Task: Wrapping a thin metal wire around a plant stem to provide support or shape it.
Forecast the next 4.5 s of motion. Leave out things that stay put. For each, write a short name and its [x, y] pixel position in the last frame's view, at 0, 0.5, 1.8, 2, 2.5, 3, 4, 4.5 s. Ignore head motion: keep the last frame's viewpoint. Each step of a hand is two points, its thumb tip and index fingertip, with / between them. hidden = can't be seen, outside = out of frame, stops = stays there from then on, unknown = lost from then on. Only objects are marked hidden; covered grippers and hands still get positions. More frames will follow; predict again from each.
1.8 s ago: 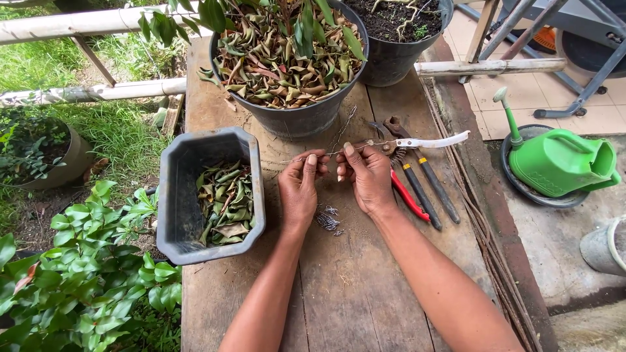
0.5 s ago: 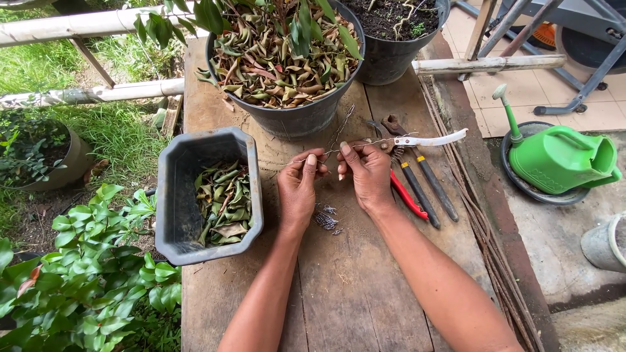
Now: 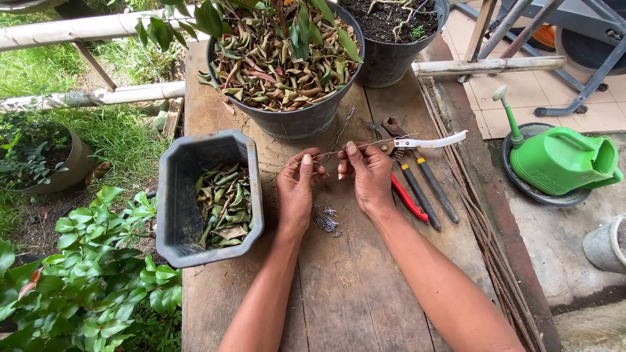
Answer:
long thin silver wire: [340, 151] [341, 149] [345, 150] [347, 150] [356, 146] [360, 149] [372, 158] [375, 156]
left hand: [306, 157]/[316, 150] [304, 155]/[312, 148] [307, 157]/[312, 149] [310, 157]/[317, 150] [304, 156]/[308, 154] [308, 157]/[308, 154] [313, 160]/[316, 156] [327, 162]/[323, 160]
right hand: [350, 142]/[346, 148] [372, 136]/[358, 142] [370, 138]/[357, 145] [361, 139]/[354, 146] [375, 137]/[364, 143] [356, 142]/[352, 147] [332, 156]/[332, 158] [331, 160]/[332, 160]

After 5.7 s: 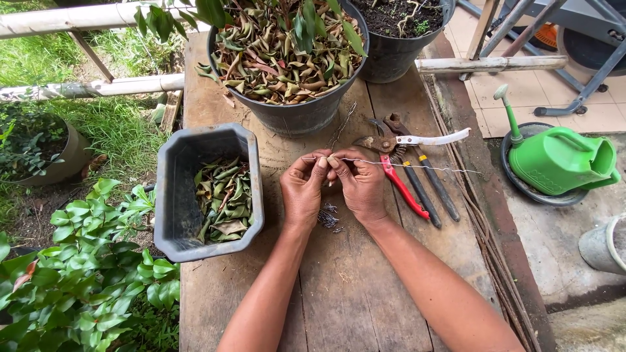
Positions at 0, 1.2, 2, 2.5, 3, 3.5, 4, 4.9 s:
long thin silver wire: [399, 164] [375, 151] [375, 151] [364, 145] [373, 144] [365, 144] [353, 144] [358, 142]
left hand: [325, 159]/[326, 158] [317, 154]/[322, 150] [314, 155]/[318, 152] [321, 156]/[314, 152] [318, 156]/[312, 154] [316, 156]/[310, 153] [301, 149]/[308, 145] [302, 152]/[313, 149]
right hand: [330, 158]/[331, 158] [344, 149]/[336, 151] [339, 151]/[334, 151] [342, 148]/[341, 148] [341, 148]/[343, 147] [343, 146]/[346, 141] [355, 141]/[350, 141] [346, 143]/[353, 139]

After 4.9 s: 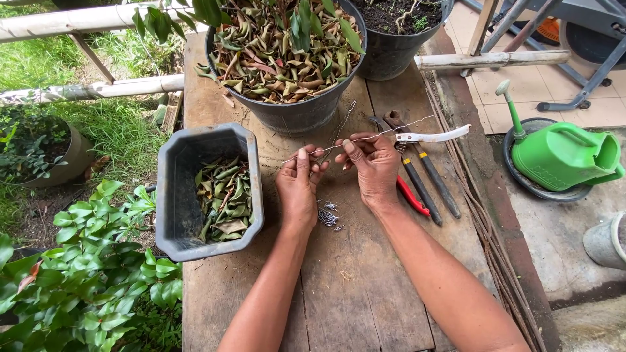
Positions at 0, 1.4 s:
right hand: [345, 141]/[352, 137] [361, 137]/[350, 144]

